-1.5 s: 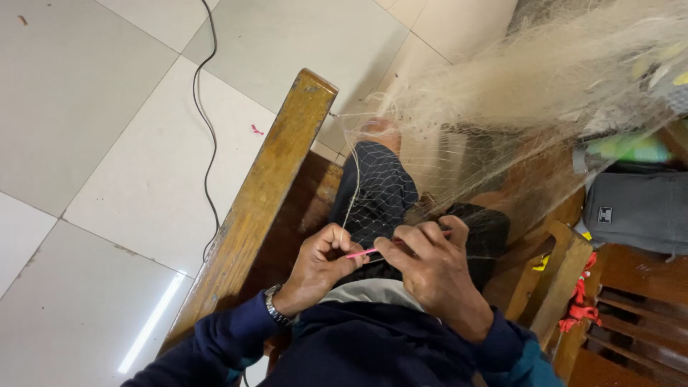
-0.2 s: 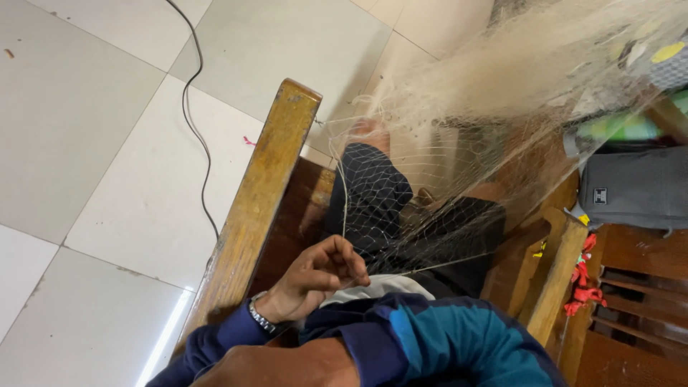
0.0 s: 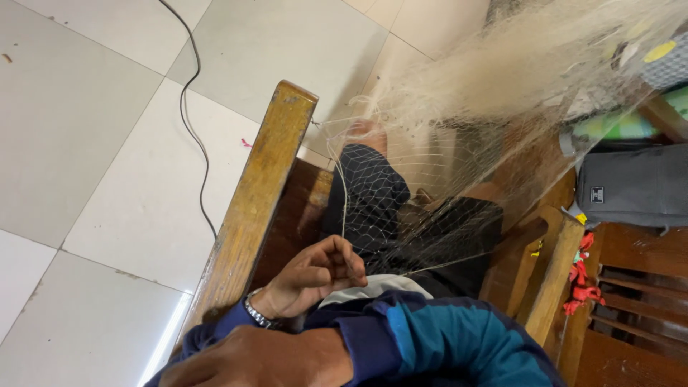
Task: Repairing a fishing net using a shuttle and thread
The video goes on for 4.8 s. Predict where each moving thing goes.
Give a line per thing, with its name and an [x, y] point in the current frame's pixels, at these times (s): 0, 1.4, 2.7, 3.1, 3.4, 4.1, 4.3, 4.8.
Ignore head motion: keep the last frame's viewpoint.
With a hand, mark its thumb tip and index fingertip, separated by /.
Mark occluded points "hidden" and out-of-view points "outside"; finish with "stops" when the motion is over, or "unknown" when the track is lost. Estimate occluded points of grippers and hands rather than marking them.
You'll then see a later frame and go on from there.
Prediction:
pink netting shuttle: hidden [344, 266] hidden [380, 232] [382, 253] [425, 257] [437, 257] [467, 260]
pale nylon fishing net: [489, 113] [476, 104] [496, 109] [489, 105] [484, 108] [498, 109] stops
left hand: [328, 278]/[347, 261] [351, 266]/[341, 251] [353, 252]/[339, 254] [344, 253]/[336, 249] [342, 251]/[336, 247] [342, 251]/[340, 245] [340, 250]/[335, 242] [338, 249]/[329, 243]
right hand: outside [349, 268]/[343, 260] unknown

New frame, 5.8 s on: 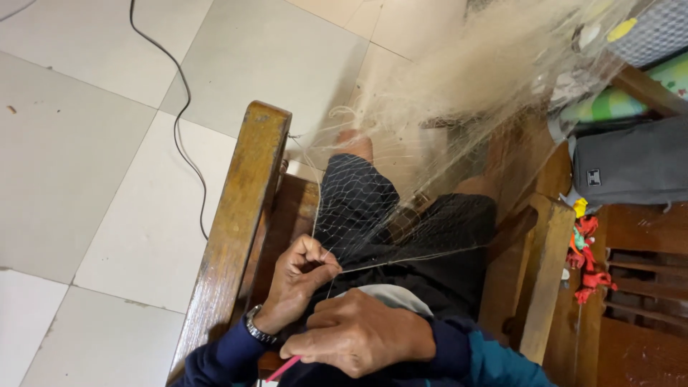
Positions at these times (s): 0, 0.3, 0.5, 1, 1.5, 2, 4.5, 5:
pink netting shuttle: [285, 368] [313, 294] [320, 295] [419, 254] [503, 236] [531, 239] hidden hidden
pale nylon fishing net: [462, 108] [472, 107] [475, 105] [473, 103] [507, 79] [490, 73] hidden [558, 91]
left hand: [336, 266]/[315, 263] [335, 265]/[316, 263] [338, 260]/[318, 260] [339, 236]/[317, 233] [369, 219]/[363, 211] [329, 139]/[328, 143] [364, 257]/[366, 213] [484, 222]/[484, 212]
right hand: [299, 353]/[285, 350] [324, 295]/[299, 291] [340, 296]/[317, 292] [395, 254]/[402, 242] [487, 230]/[486, 237] [515, 230]/[513, 231] unknown

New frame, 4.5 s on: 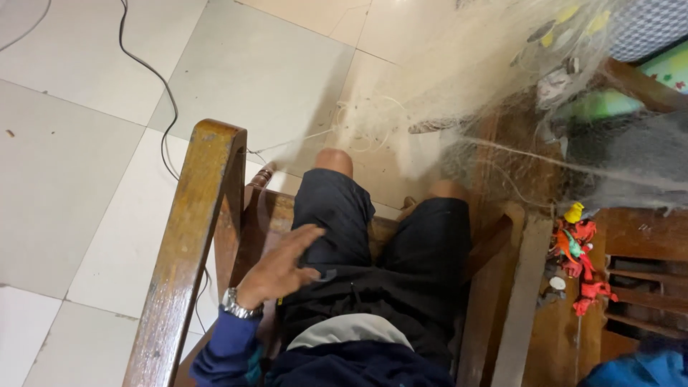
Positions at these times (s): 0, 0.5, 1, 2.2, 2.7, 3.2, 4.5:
pink netting shuttle: hidden hidden [528, 205] [363, 223] [342, 223] [327, 217] [320, 231]
pale nylon fishing net: hidden [502, 101] [471, 48] [445, 91] stops
left hand: [319, 278]/[322, 232] [438, 240]/[439, 230] [284, 31]/outside [360, 214]/[366, 212] [325, 195]/[332, 206] [301, 192]/[311, 196] [304, 200]/[319, 202]

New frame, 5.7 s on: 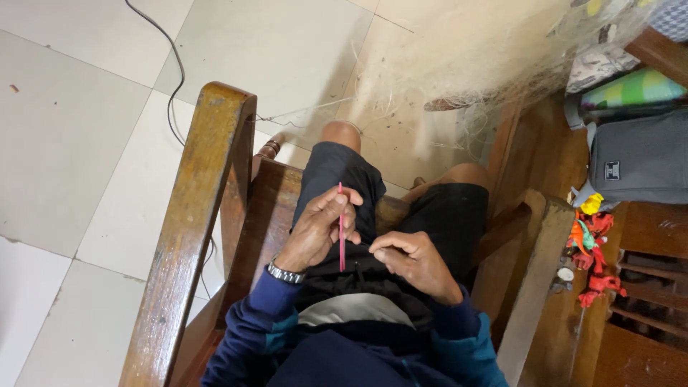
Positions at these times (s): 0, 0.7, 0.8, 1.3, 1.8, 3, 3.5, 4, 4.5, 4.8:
pink netting shuttle: [342, 227] [336, 222] [335, 221] [330, 220] [286, 196] hidden hidden hidden [308, 206] [308, 206]
pale nylon fishing net: [478, 54] [478, 54] [478, 54] [478, 54] [478, 54] [478, 54] outside outside [473, 48] [483, 74]
left hand: [344, 195]/[359, 199] [330, 190]/[350, 191] [330, 189]/[350, 191] [328, 191]/[345, 192] [286, 205]/[283, 190] [392, 127]/[391, 111] [377, 107]/[388, 111] [266, 151]/[287, 150] [260, 171]/[270, 175] [247, 173]/[254, 175]
right hand: [376, 251]/[367, 248] [400, 241]/[392, 240] [404, 241]/[396, 239] [410, 237]/[404, 227] [520, 247]/[522, 233] unknown

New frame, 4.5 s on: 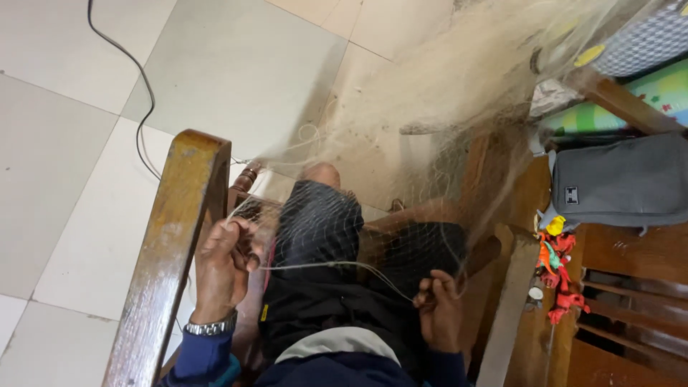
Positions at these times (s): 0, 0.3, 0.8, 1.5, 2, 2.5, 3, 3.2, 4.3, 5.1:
pale nylon fishing net: [435, 118] [441, 139] [445, 140] [459, 117] [454, 128] [447, 135] [429, 130] [434, 139] [441, 141] [446, 141]
left hand: [232, 222]/[243, 225] [218, 229]/[226, 230] [157, 191]/[164, 196] [305, 115]/[303, 121] [340, 248]/[360, 244] [300, 252]/[321, 239] [289, 254]/[308, 239] [286, 249]/[305, 237] [284, 221]/[296, 220] [263, 207]/[274, 203]
right hand: [440, 277]/[437, 272] [450, 293]/[453, 285] [468, 284]/[470, 277] [405, 245]/[399, 236] [405, 277]/[403, 270] [434, 260]/[440, 255] [471, 260]/[472, 258] [483, 263]/[475, 260] [478, 267]/[472, 261] [483, 271]/[473, 263]

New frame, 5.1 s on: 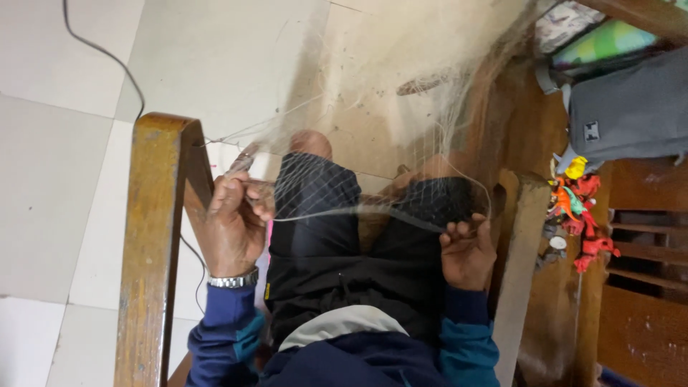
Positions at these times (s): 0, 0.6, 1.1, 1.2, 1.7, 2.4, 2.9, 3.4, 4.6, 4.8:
pale nylon fishing net: [419, 81] [419, 83] [412, 80] [412, 79] [408, 79] [409, 77] [411, 77] [414, 74] [443, 82] [446, 83]
left hand: [235, 181]/[246, 176] [215, 174]/[224, 168] [229, 174]/[240, 169] [232, 176]/[242, 170] [238, 175]/[247, 170] [244, 178]/[252, 172] [302, 215]/[305, 209] [323, 235]/[326, 231] [355, 228]/[366, 229] [339, 218]/[348, 225]
right hand: [487, 224]/[476, 217] [476, 226]/[466, 225] [465, 231]/[454, 230] [465, 232]/[455, 231] [468, 234]/[459, 234] [464, 235]/[456, 228] [471, 233]/[463, 228] [463, 235]/[452, 235] [442, 246]/[439, 243] [447, 248]/[445, 249]

